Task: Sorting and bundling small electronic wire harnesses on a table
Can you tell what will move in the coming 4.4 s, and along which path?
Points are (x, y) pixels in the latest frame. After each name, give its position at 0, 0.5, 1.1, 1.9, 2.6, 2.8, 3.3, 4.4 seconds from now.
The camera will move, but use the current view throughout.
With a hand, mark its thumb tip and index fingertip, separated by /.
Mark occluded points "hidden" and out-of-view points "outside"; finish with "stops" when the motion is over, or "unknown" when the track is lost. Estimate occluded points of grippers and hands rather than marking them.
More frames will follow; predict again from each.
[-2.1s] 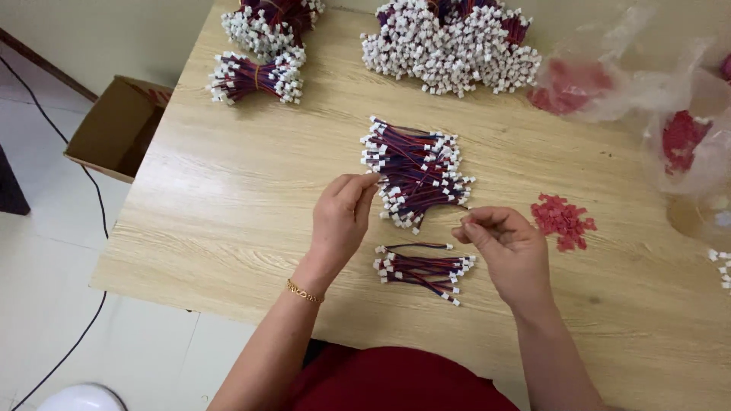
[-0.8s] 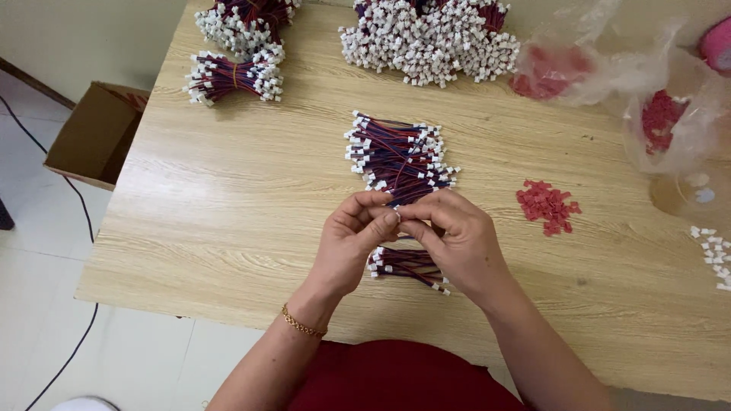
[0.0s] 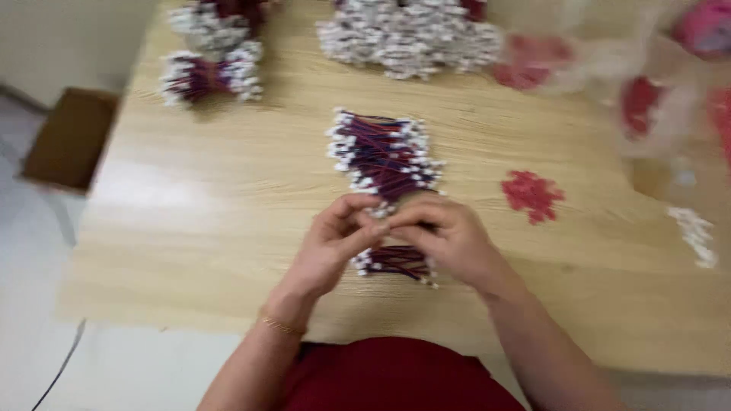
single wire harness with white plugs: hidden hidden hidden (401, 187) (394, 188) (381, 192) (397, 206) (402, 224)
tiny red plastic clip: hidden hidden hidden (491, 200) (429, 203) (382, 201) (364, 202) hidden
left hand: (380, 229)/(377, 202) (383, 246)/(387, 236) (369, 199)/(364, 187) (368, 194)/(367, 185) (362, 187)/(364, 182) (356, 196)/(353, 182) (361, 206)/(355, 188) (377, 237)/(378, 213)
right hand: (390, 230)/(387, 222) (427, 237)/(425, 226) (526, 217)/(533, 215) (489, 209)/(495, 195) (426, 213)/(430, 195) (387, 208)/(381, 190) (367, 205)/(361, 197) (378, 234)/(383, 224)

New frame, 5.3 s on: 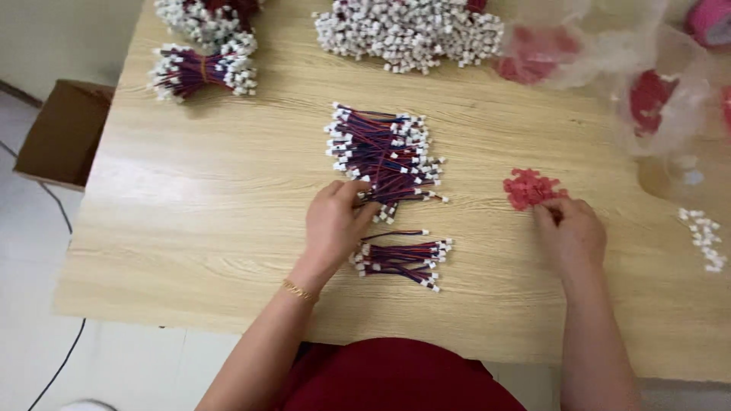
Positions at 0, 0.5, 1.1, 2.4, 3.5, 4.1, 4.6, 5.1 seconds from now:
single wire harness with white plugs: (402, 196) (386, 198) (389, 203) (399, 230) (403, 233) (396, 250) hidden hidden
single wire harness with white plugs: hidden hidden hidden hidden hidden hidden (392, 193) (377, 179)
tiny red plastic clip: hidden hidden (453, 215) (372, 227) (373, 224) hidden hidden hidden
left hand: (377, 205)/(368, 187) (358, 213)/(349, 197) (357, 224)/(349, 211) (363, 224)/(361, 210) (369, 221)/(363, 205) (370, 247)/(369, 229) (368, 208)/(364, 197) (346, 183)/(344, 179)
right hand: (540, 210)/(542, 208) (564, 197)/(563, 198) (459, 220)/(461, 204) (374, 231)/(368, 219) (378, 229)/(370, 218) (369, 252)/(364, 243) (535, 232)/(536, 220) (540, 222)/(548, 218)

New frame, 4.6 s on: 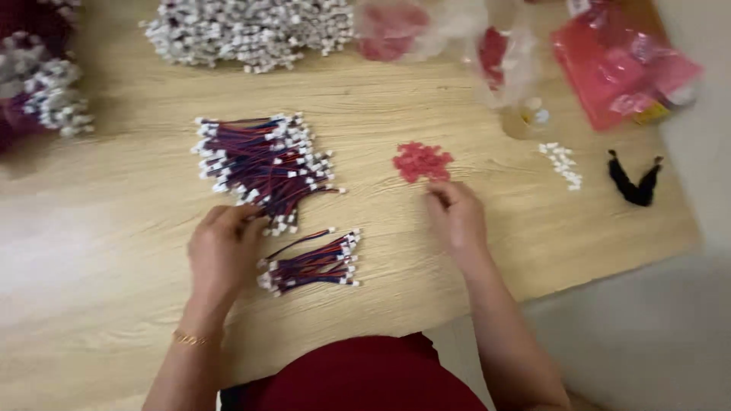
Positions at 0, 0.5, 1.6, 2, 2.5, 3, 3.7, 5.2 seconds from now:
single wire harness with white plugs: (286, 200) (260, 190) (259, 196) (310, 198) (299, 224) (294, 233) (305, 236) hidden
tiny red plastic clip: hidden hidden (432, 170) (319, 218) (265, 230) (264, 235) (266, 238) hidden
left hand: (264, 222)/(257, 212) (225, 204)/(222, 201) (220, 221)/(213, 207) (266, 219)/(259, 206) (267, 226)/(262, 211) (269, 234)/(263, 216) (270, 237)/(261, 218) (229, 235)/(228, 212)
right hand: (431, 198)/(428, 187) (434, 187)/(440, 181) (432, 171)/(437, 170) (322, 228)/(318, 209) (270, 233)/(260, 228) (269, 236)/(256, 227) (272, 238)/(262, 229) (420, 189)/(426, 181)

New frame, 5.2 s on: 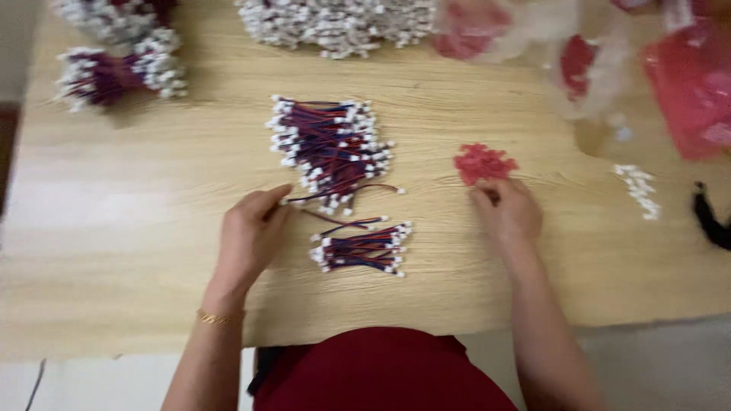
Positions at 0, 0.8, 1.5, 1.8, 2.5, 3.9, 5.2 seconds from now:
small bunch of red and blue wire harnesses: (361, 249) (361, 249) (361, 249) (361, 249) (361, 249) (350, 268) (227, 246)
single wire harness with white plugs: (329, 219) (332, 230) (351, 222) (355, 221) (348, 244) hidden hidden
tiny red plastic clip: hidden (357, 217) (321, 221) (325, 220) hidden hidden hidden
left hand: (289, 209)/(291, 187) (292, 203)/(294, 191) (323, 219)/(316, 200) (325, 218)/(318, 200) (339, 259)/(333, 232) (284, 251)/(288, 225) (223, 256)/(219, 243)
right hand: (476, 194)/(483, 187) (360, 225)/(355, 208) (321, 225)/(316, 217) (321, 227)/(323, 216) (332, 255)/(332, 251) (418, 242)/(407, 219) (425, 231)/(418, 222)

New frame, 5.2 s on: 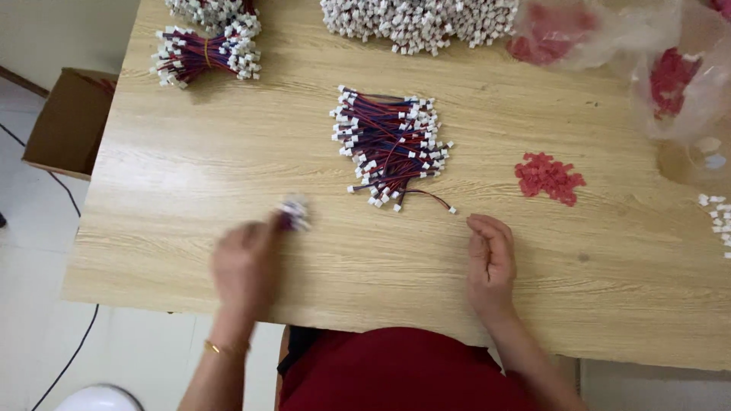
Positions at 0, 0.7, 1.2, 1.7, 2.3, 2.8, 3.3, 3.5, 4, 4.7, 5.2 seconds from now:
small bunch of red and blue wire harnesses: (280, 223) (198, 193) stops
single wire harness with white plugs: hidden (384, 180) (388, 183) (422, 201) (410, 216) (397, 219) (411, 225) (413, 230) (410, 240) (401, 255) (418, 247)
tiny red plastic clip: hidden hidden (513, 218) (513, 218) (510, 211) (394, 224) (391, 221) (389, 224) hidden hidden hidden
left hand: (277, 230)/(275, 217) (358, 201)/(356, 191) (353, 207)/(353, 196) (388, 226)/(387, 216) (377, 215)/(381, 208) (378, 216)/(375, 201) (381, 219)/(377, 201) (382, 222)/(377, 201) (384, 227)/(378, 202) (378, 254)/(378, 240) (370, 193)/(373, 184)
right hand: (479, 234)/(472, 224) (529, 216)/(527, 204) (538, 219)/(535, 208) (513, 215)/(519, 216) (519, 210)/(519, 207) (397, 229)/(397, 214) (393, 221)/(388, 211) (388, 227)/(382, 215) (390, 232)/(382, 224) (381, 255)/(375, 250) (492, 216)/(503, 207)

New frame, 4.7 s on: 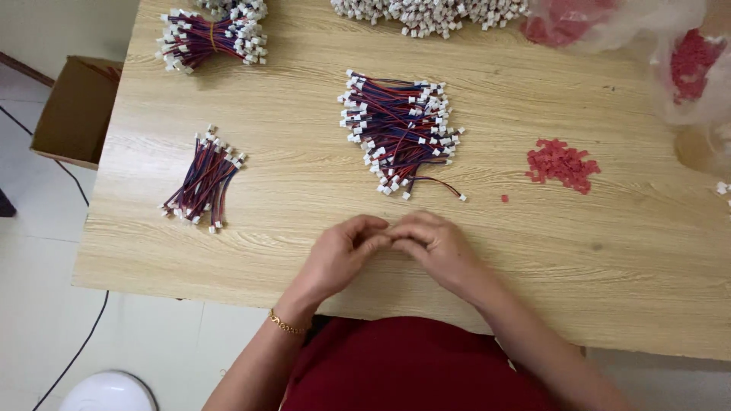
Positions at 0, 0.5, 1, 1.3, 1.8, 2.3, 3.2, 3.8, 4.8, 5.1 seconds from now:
single wire harness with white plugs: (413, 241) (430, 232) (430, 232) (430, 232) (430, 232) (430, 232) (430, 232) (430, 232) hidden hidden
single wire harness with white plugs: hidden hidden (397, 166) (408, 166) (439, 178) (435, 203) (428, 201) (418, 201) (438, 223) (437, 226)
tiny red plastic clip: (505, 198) (505, 198) (497, 195) (491, 193) (409, 196) (407, 209) (445, 180) (426, 205) hidden hidden
left hand: (389, 240)/(389, 226) (380, 178)/(384, 169) (377, 180)/(377, 171) (388, 193)/(381, 178) (398, 200)/(397, 184) (402, 212)/(397, 187) (388, 202)/(396, 191) (393, 202)/(398, 194) (403, 216)/(397, 190) (408, 232)/(404, 195)
right hand: (392, 240)/(386, 236) (506, 202)/(517, 193) (515, 200)/(520, 198) (488, 200)/(495, 192) (409, 199)/(408, 189) (405, 212)/(403, 202) (449, 186)/(451, 175) (428, 212)/(425, 202) (405, 217)/(401, 207) (410, 229)/(404, 223)

